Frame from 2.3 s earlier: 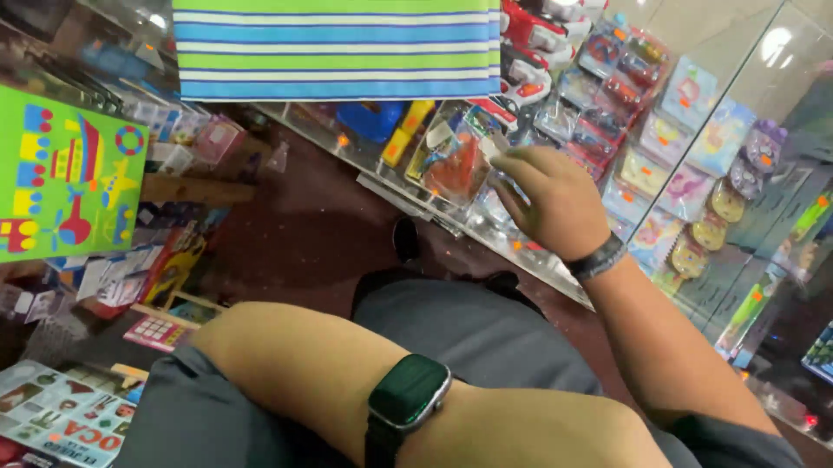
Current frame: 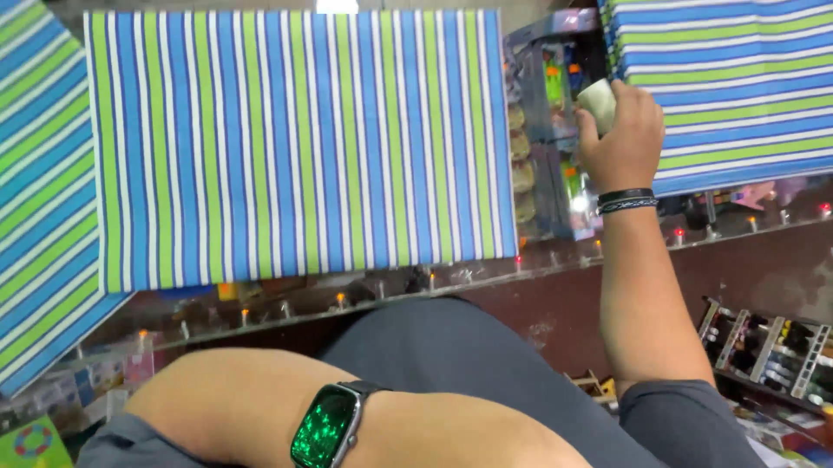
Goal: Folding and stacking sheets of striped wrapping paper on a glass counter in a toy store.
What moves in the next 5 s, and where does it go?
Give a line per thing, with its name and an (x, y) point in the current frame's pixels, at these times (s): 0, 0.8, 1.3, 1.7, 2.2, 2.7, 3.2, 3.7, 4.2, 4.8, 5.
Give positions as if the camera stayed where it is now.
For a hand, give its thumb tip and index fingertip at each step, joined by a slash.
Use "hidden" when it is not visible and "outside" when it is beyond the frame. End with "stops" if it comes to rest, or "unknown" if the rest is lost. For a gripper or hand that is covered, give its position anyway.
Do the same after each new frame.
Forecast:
blue and green striped wrapping paper sheet: (302, 148) (325, 180) (310, 184) (312, 169) (305, 158) (313, 154) (321, 151) (313, 205) (320, 273) (400, 286) (407, 274)
white glue bottle with blue cap: (597, 105) outside outside (525, 6) (550, 96) (570, 192) (596, 147) (599, 131) stops
right hand: (573, 118)/(606, 86) outside outside outside/(521, 2) (536, 94)/(545, 90) (553, 191)/(561, 185) (584, 158)/(623, 139) (439, 347)/(446, 345) (397, 374)/(404, 374) (502, 312)/(508, 296) (506, 311)/(513, 284)

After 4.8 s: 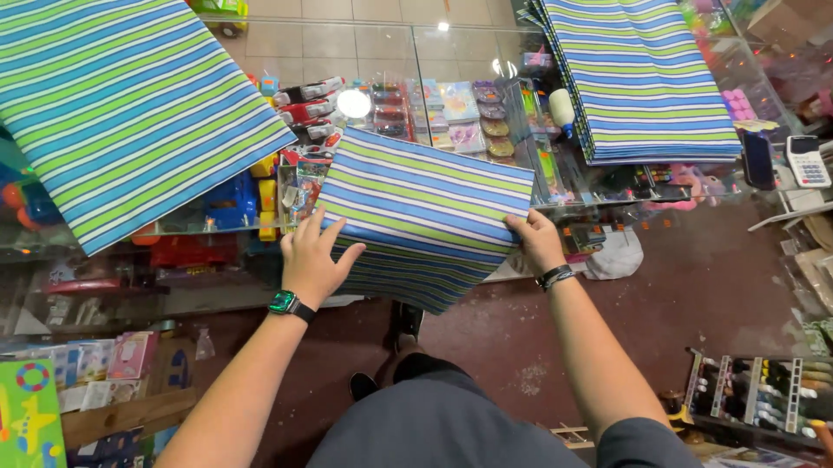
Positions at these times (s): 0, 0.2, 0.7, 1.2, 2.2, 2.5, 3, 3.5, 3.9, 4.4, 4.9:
blue and green striped wrapping paper sheet: (419, 218) (426, 207) (446, 167) (446, 166) (439, 164) (436, 158) (427, 164) stops
left hand: (362, 244)/(340, 218) (344, 209)/(325, 187) (351, 135)/(345, 123) (347, 123)/(343, 111) (342, 130)/(344, 132) (344, 130)/(340, 133) (340, 130)/(336, 133) (343, 136)/(337, 136) (343, 137)/(336, 137) (346, 140)/(348, 141) (345, 141)/(348, 145)
right hand: (503, 214)/(507, 209) (507, 200)/(511, 183) (521, 151)/(518, 131) (521, 137)/(527, 96) (418, 144)/(400, 109) (392, 137)/(390, 98) (465, 127)/(476, 97) (455, 144)/(446, 102) (395, 147)/(394, 118) (387, 159)/(395, 120) (400, 154)/(416, 119)

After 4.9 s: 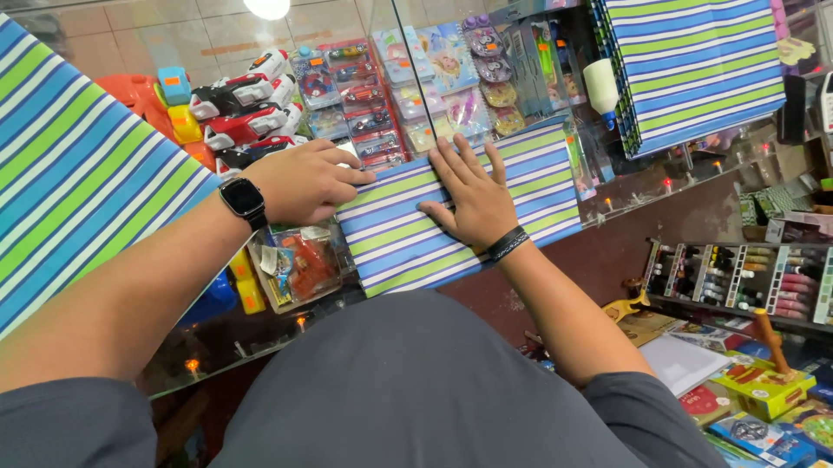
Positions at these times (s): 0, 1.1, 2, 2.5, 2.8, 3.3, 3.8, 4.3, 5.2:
left hand: (339, 203)/(342, 204) (424, 173)/(416, 175) (447, 172)/(459, 150) (449, 175)/(458, 151) stops
right hand: (416, 208)/(428, 151) (431, 198)/(461, 134) (543, 156)/(566, 128) (476, 175)/(484, 133) (503, 161)/(518, 122) (504, 160)/(491, 125) (502, 165)/(479, 136) (510, 161)/(497, 130) (542, 151)/(554, 112)

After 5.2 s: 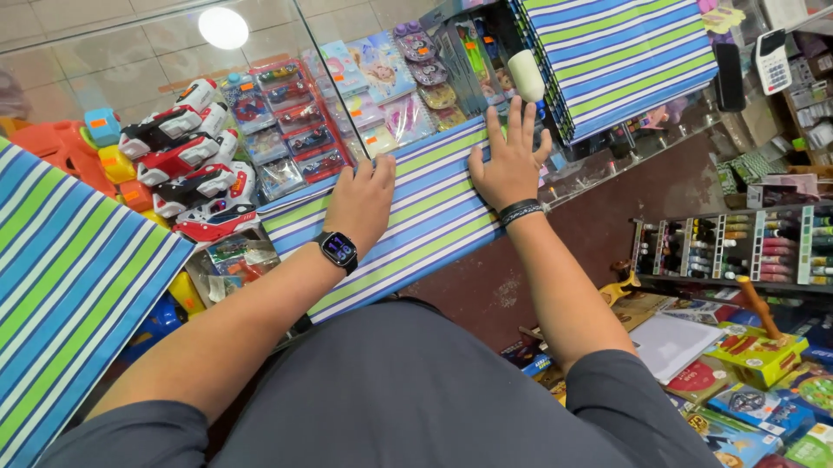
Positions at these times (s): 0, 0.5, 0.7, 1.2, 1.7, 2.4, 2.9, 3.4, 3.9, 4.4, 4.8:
blue and green striped wrapping paper sheet: (401, 221) (395, 223) (397, 226) (399, 225) (404, 224) (421, 214) (410, 150) outside (345, 104) (358, 147) (365, 177)
left hand: (382, 191)/(389, 162) (359, 188)/(351, 177) (320, 198)/(315, 194) (265, 221)/(258, 218) (280, 215)/(258, 211) (299, 211)/(289, 193) (124, 8)/(125, 2) outside (299, 280)/(296, 270) (428, 278)/(403, 233) (345, 323)/(291, 290)
right hand: (476, 151)/(482, 111) (423, 180)/(412, 141) (423, 181)/(411, 143) (421, 181)/(412, 144) (452, 151)/(460, 115) (480, 113)/(489, 106) outside outside (489, 172)/(483, 167) (431, 277)/(429, 214) (473, 237)/(494, 190)

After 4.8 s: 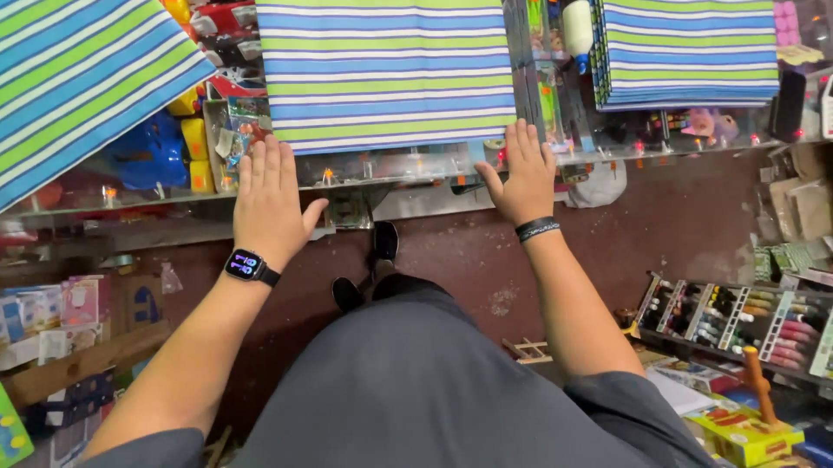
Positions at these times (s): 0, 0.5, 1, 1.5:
blue and green striped wrapping paper sheet: (388, 58) (384, 71) outside outside
left hand: (326, 200)/(286, 143) (299, 215)/(301, 213) (470, 173)/(461, 172) (637, 65)/(618, 60)
right hand: (475, 165)/(509, 125) (517, 177)/(514, 186) (700, 45)/(703, 59) (793, 59)/(794, 76)

